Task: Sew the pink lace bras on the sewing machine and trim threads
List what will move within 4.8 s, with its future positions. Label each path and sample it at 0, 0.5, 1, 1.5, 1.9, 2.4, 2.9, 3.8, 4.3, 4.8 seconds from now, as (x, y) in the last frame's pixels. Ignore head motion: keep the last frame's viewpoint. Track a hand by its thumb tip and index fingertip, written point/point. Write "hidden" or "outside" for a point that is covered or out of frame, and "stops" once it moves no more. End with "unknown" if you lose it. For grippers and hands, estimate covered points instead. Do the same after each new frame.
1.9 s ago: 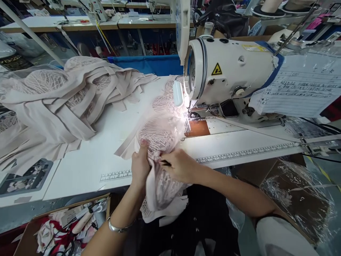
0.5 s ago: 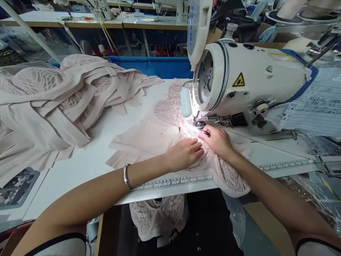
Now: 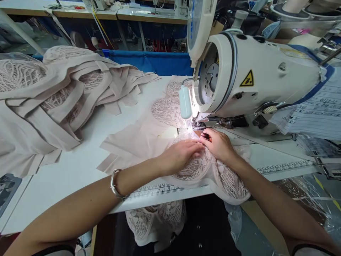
pink lace bra: (209, 165) (210, 166) (210, 166) (210, 166) (210, 167) (209, 166) (209, 166) (210, 166) (201, 160) (198, 163)
black thread snips: (206, 136) (206, 137) (206, 138) (200, 143) (200, 143) (199, 143) (202, 141) (203, 140) (207, 150) (211, 162)
left hand: (198, 154)/(205, 151) (198, 154)/(195, 142) (199, 154)/(195, 138) (199, 155)/(196, 136) (198, 154)/(195, 134) (198, 153)/(194, 133) (198, 153)/(196, 136) (194, 151)/(198, 144) (187, 142)/(190, 147) unknown
right hand: (199, 138)/(201, 138) (199, 137)/(201, 138) (203, 136)/(201, 139) (201, 136)/(195, 135) (202, 139)/(194, 133) (203, 139)/(194, 132) (206, 139)/(195, 134) (205, 139)/(196, 135) unknown

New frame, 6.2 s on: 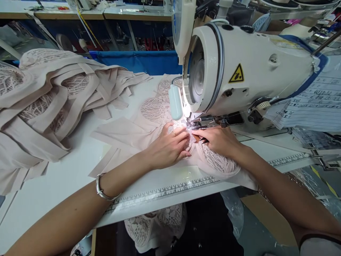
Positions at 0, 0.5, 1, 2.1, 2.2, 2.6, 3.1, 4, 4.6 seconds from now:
pink lace bra: (194, 152) (195, 154) (193, 147) (196, 144) (195, 144) (192, 140) stops
pink lace bra: (158, 100) (158, 100) (158, 100) (158, 100) (158, 100) (158, 100) (132, 94) (29, 67) outside
black thread snips: (201, 140) (203, 144) (200, 138) (208, 143) (207, 142) (206, 138) (204, 168) (149, 111) (170, 214)
left hand: (191, 150)/(187, 145) (190, 147)/(191, 144) (189, 145)/(188, 141) (188, 143)/(188, 139) (187, 141)/(188, 137) (184, 137)/(186, 132) unknown
right hand: (207, 138)/(193, 135) (209, 143)/(193, 135) (207, 138)/(192, 132) (210, 133)/(193, 136) (211, 132)/(193, 135) (206, 132)/(194, 131) (203, 163)/(193, 162) (150, 98)/(149, 105) (156, 230)/(172, 223)

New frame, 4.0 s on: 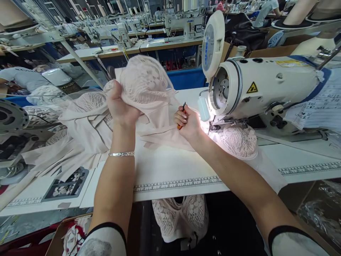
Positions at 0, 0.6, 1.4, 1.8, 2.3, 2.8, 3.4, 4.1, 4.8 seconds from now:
pink lace bra: (145, 92) (184, 200) outside outside outside outside outside (227, 225) (225, 231)
black thread snips: (182, 116) (201, 193) (248, 233) (243, 207) (243, 208) (246, 211) outside (253, 245) (268, 222)
left hand: (115, 74)/(155, 67) (181, 214)/(181, 210) (213, 246)/(195, 253) (198, 220)/(182, 229) (195, 218)/(181, 224) (196, 219)/(181, 224) (230, 221)/(223, 212) (225, 231)/(225, 232) (198, 215)/(198, 215)
right hand: (182, 106)/(183, 111) (191, 201)/(202, 201) outside/(246, 254) (237, 220)/(246, 218) (241, 225)/(247, 223) (245, 228)/(251, 223) outside (236, 225)/(232, 231) (247, 216)/(254, 225)

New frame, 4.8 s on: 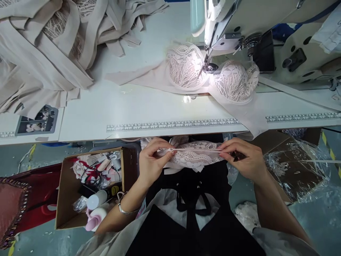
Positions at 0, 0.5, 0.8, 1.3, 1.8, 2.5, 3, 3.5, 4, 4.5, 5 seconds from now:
pink lace bra: (195, 156) (195, 155) (197, 161) (205, 161) stops
black thread snips: (237, 154) (235, 149) (238, 155) (229, 156) (234, 154) (253, 146) (231, 149) (233, 150) (220, 153) (229, 152) (228, 142)
left hand: (175, 149)/(175, 149) (175, 149)/(174, 148) (188, 164)/(186, 152) (200, 156)/(195, 163) (204, 156)/(192, 163) (215, 151)/(208, 158) (215, 152)/(211, 157) (216, 153)/(209, 156) (214, 150)/(213, 154) (212, 147)/(209, 153) (214, 148)/(209, 153)
right hand: (220, 151)/(223, 157) (220, 146)/(220, 149) (217, 158)/(221, 163) (209, 160)/(216, 156) (217, 150)/(223, 155) (234, 141)/(222, 148) (211, 147)/(213, 150) (213, 145)/(216, 149) (216, 144)/(212, 146) (209, 150)/(214, 148) (219, 143)/(214, 145)

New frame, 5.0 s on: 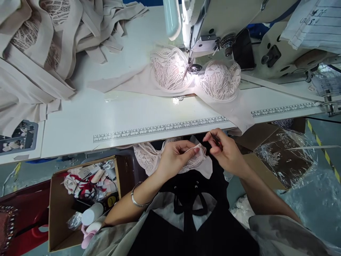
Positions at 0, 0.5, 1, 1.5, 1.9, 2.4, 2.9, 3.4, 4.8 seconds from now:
pink lace bra: (198, 160) (197, 161) (198, 160) (197, 160) (198, 160) (199, 162) (196, 162) (187, 159) (181, 153)
black thread snips: (216, 140) (213, 148) (213, 138) (217, 149) (213, 143) (210, 149) (265, 161) (259, 152) (235, 137)
left hand: (203, 148)/(200, 153) (202, 149)/(202, 155) (202, 147)/(199, 152) (202, 145)/(198, 153) (198, 148)/(200, 155) (199, 149)/(199, 156) (178, 157)/(178, 158) (165, 154)/(164, 153) (160, 151)/(151, 148)
right hand: (206, 142)/(204, 145) (197, 148)/(200, 148) (208, 143)/(203, 141) (197, 148)/(202, 148) (200, 142)/(205, 149) (195, 153)/(195, 144) (233, 151)/(233, 150) (235, 146)/(235, 146) (216, 141)/(218, 140)

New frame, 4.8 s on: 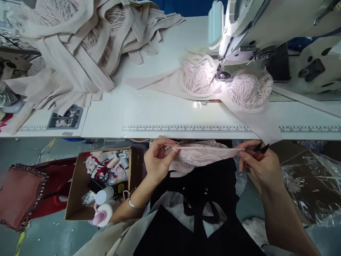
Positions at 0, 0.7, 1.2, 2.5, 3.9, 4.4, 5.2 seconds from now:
pink lace bra: (200, 155) (202, 155) (209, 161) (217, 159) (216, 158) (216, 159) (213, 160)
black thread snips: (260, 149) (269, 149) (310, 162) (249, 159) hidden hidden hidden
left hand: (181, 148)/(174, 144) (181, 147)/(171, 143) (184, 150)/(182, 144) (225, 154)/(225, 157) (223, 153)/(224, 157) (222, 152)/(221, 153) (221, 149)/(217, 152)
right hand: (238, 150)/(239, 149) (241, 148)/(247, 145) (256, 164)/(273, 162) (226, 155)/(229, 156) (234, 146)/(230, 147) (241, 152)/(227, 155) (227, 153)/(225, 154)

